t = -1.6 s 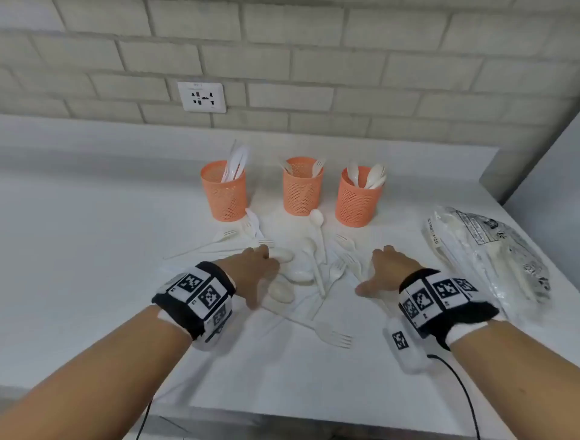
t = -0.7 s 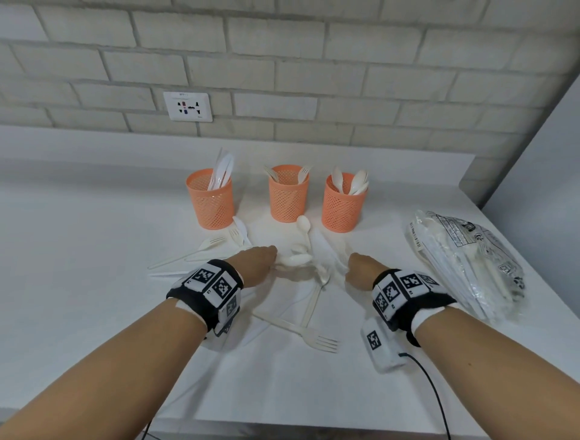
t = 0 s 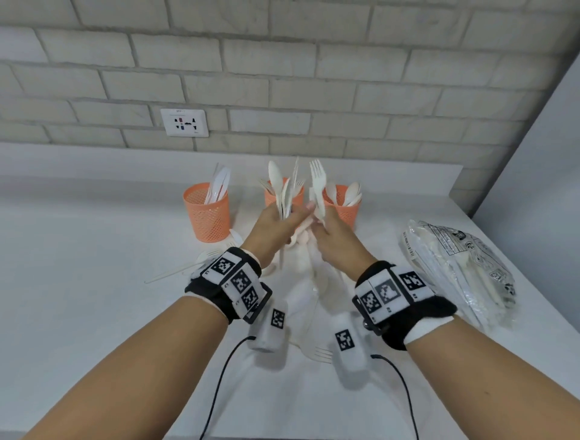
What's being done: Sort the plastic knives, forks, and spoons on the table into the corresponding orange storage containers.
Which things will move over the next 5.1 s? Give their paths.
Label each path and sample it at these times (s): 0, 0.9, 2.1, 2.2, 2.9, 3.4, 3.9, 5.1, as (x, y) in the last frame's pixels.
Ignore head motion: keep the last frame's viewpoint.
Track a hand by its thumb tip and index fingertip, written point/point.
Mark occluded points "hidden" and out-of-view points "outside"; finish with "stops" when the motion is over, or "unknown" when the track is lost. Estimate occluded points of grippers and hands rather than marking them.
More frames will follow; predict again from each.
bunch of mixed white plastic cutlery: (284, 204) (246, 223) (277, 230) (278, 229) (285, 225) (291, 207) (285, 197) (272, 190)
white plastic forks and knife: (306, 348) (286, 322) (328, 278) (328, 277) (335, 217) (299, 190) hidden hidden
white plastic knives: hidden hidden hidden hidden hidden hidden (297, 174) (301, 199)
left hand: (312, 202)/(304, 217) (259, 216)/(257, 221) (290, 228)/(287, 230) (291, 226)/(288, 230) (310, 221)/(298, 223) (314, 198)/(313, 198) (304, 188)/(309, 186) (291, 187)/(293, 181)
right hand: (311, 218)/(308, 206) (299, 319)/(282, 312) (337, 295)/(342, 303) (338, 292)/(341, 288) (344, 242)/(337, 239) (304, 210)/(298, 211) (304, 193)/(300, 193) (286, 206)/(279, 208)

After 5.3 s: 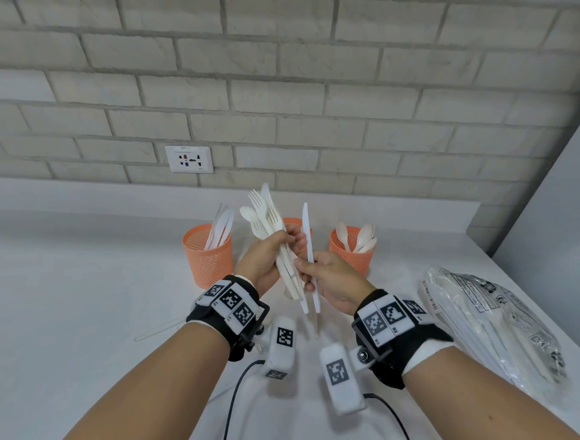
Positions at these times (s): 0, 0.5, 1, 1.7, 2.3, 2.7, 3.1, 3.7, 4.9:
bunch of mixed white plastic cutlery: (277, 241) (275, 241) (236, 237) (193, 259) (159, 257) (166, 246) (164, 247) (183, 238) (256, 230)
white plastic knives: (311, 254) (306, 238) (296, 238) (234, 182) (227, 195) (219, 230) stops
bunch of white plastic forks: hidden hidden hidden hidden hidden hidden (205, 202) (204, 229) (288, 230)
left hand: (294, 238)/(298, 231) (295, 238)/(303, 235) (262, 227)/(272, 227) (213, 268)/(211, 271) (178, 255)/(184, 254) (186, 243)/(192, 243) (189, 239)/(185, 244) (206, 254)/(208, 232) (261, 229)/(275, 232)
right hand: (294, 261)/(290, 266) (288, 242)/(282, 250) (279, 229)/(269, 230) (211, 180)/(212, 191) (218, 179)/(212, 177) (201, 191)/(210, 173) (197, 193)/(194, 196) (174, 239)/(179, 237) (284, 209)/(292, 192)

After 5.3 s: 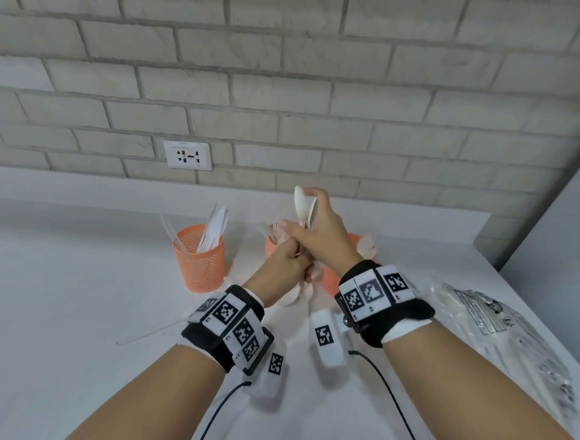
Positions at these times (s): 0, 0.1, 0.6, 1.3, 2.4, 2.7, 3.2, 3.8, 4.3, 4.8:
bunch of mixed white plastic cutlery: (303, 231) (327, 233) (390, 213) (360, 245) (352, 247) hidden hidden hidden hidden hidden
bunch of white plastic spoons and other cutlery: hidden hidden hidden hidden (306, 281) (271, 299) (211, 251) (138, 304) (149, 323) (171, 322)
white plastic spoon: hidden hidden hidden hidden (306, 315) (317, 313) (229, 258) hidden hidden hidden
white plastic spoon and knife: hidden hidden hidden hidden hidden hidden hidden (179, 384) (180, 385) (212, 369)
left hand: (312, 249)/(318, 249) (332, 257)/(336, 253) (370, 270)/(336, 220) (367, 265)/(331, 220) (288, 303)/(284, 299) (253, 291)/(261, 290) (210, 250)/(204, 250) (157, 292)/(161, 310) (170, 317)/(172, 334) (188, 321)/(193, 333)
right hand: (281, 218)/(300, 192) (314, 220)/(327, 196) (383, 195)/(404, 185) (356, 201)/(360, 225) (322, 347)/(322, 338) (342, 337)/(340, 337) (243, 282)/(236, 288) (202, 403)/(204, 361) (209, 387)/(211, 374) (228, 387)/(227, 384)

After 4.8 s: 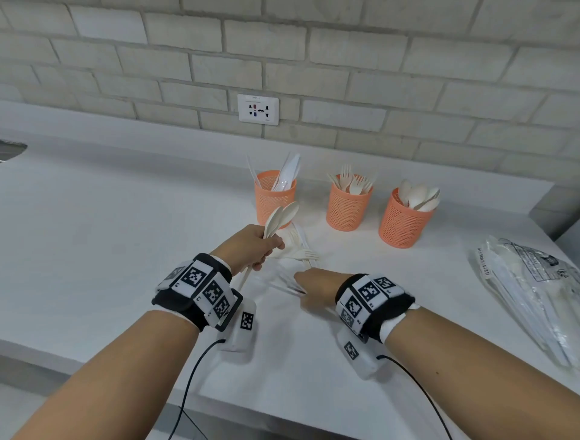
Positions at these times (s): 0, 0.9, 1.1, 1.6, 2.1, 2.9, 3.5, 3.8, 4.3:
bunch of white plastic spoons and other cutlery: (266, 238) (278, 227) (266, 221) (280, 213) (283, 217) (234, 208) (239, 214) (232, 214) (245, 208)
white plastic spoon and knife: (292, 281) (305, 231) (310, 226) (319, 181) (302, 188) hidden hidden hidden hidden
few white plastic forks: (299, 254) (299, 254) (299, 254) (299, 254) (299, 254) (291, 251) (298, 253) (300, 249) (260, 216)
left hand: (280, 238)/(282, 248) (295, 226)/(297, 236) (279, 222)/(287, 225) (294, 213)/(299, 218) (297, 213)/(303, 219) (250, 202)/(247, 208) (256, 205)/(250, 214) (252, 207)/(244, 217) (259, 193)/(263, 196)
right hand: (304, 296)/(303, 294) (318, 219)/(293, 209) (338, 205)/(304, 187) (337, 194)/(330, 170) (297, 190)/(293, 197) (315, 261)/(322, 259) (293, 238)/(307, 221) (306, 259)/(310, 252) (249, 204)/(242, 197)

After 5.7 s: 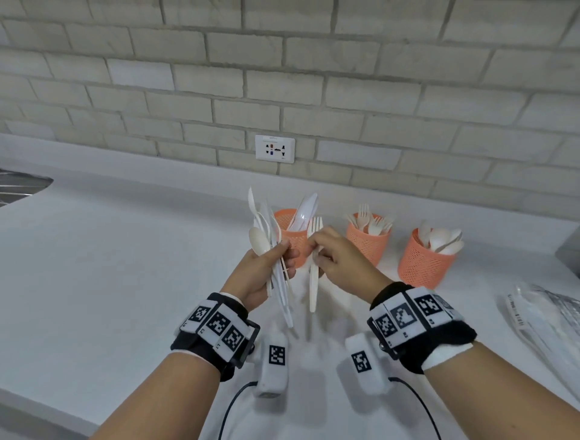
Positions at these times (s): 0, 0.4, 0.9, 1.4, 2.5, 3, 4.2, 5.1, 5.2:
bunch of white plastic spoons and other cutlery: (272, 254) (324, 251) (358, 255) (354, 238) (268, 219) (280, 209) (271, 216) (345, 228) (351, 229)
few white plastic forks: (314, 259) (343, 252) hidden hidden hidden (268, 199) (283, 219) (374, 233) (378, 236)
white plastic knife: hidden hidden hidden (364, 220) (300, 214) hidden (295, 212) stops
left hand: (289, 241)/(295, 246) (348, 255)/(352, 252) (376, 269)/(383, 263) (372, 255)/(376, 251) (279, 220)/(280, 222) (285, 221)/(285, 216) (287, 213)/(295, 213) (361, 220)/(361, 239) (368, 221)/(376, 240)
right hand: (316, 254)/(305, 256) (352, 249)/(345, 239) (374, 214)/(375, 217) (369, 190)/(367, 190) (300, 196)/(307, 185) (274, 210)/(280, 217) (287, 178)/(283, 190) (350, 207)/(354, 216) (357, 211)/(356, 220)

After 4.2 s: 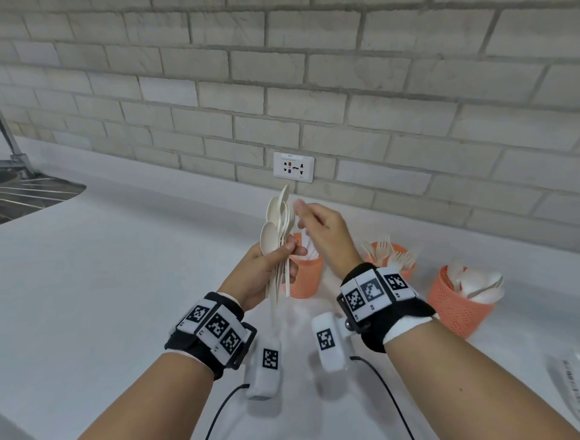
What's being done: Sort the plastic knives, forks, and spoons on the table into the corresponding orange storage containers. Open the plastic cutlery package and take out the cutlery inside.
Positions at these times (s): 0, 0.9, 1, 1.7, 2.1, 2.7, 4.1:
bunch of white plastic spoons and other cutlery: (275, 245) (358, 267) (366, 268) (355, 244) (363, 248) (408, 254) hidden
few white plastic forks: (288, 249) (394, 273) (398, 277) (417, 228) (401, 236) hidden (388, 258)
left hand: (293, 243)/(302, 243) (376, 259)/(375, 281) (385, 260)/(394, 283) (366, 236)/(377, 247) (376, 240)/(388, 251) (430, 270)/(426, 275) (551, 269)/(520, 243)
right hand: (295, 205)/(291, 217) (366, 241)/(371, 251) (374, 245)/(372, 256) (429, 202)/(424, 200) (407, 225)/(398, 221) (392, 230)/(394, 202) (571, 269)/(567, 251)

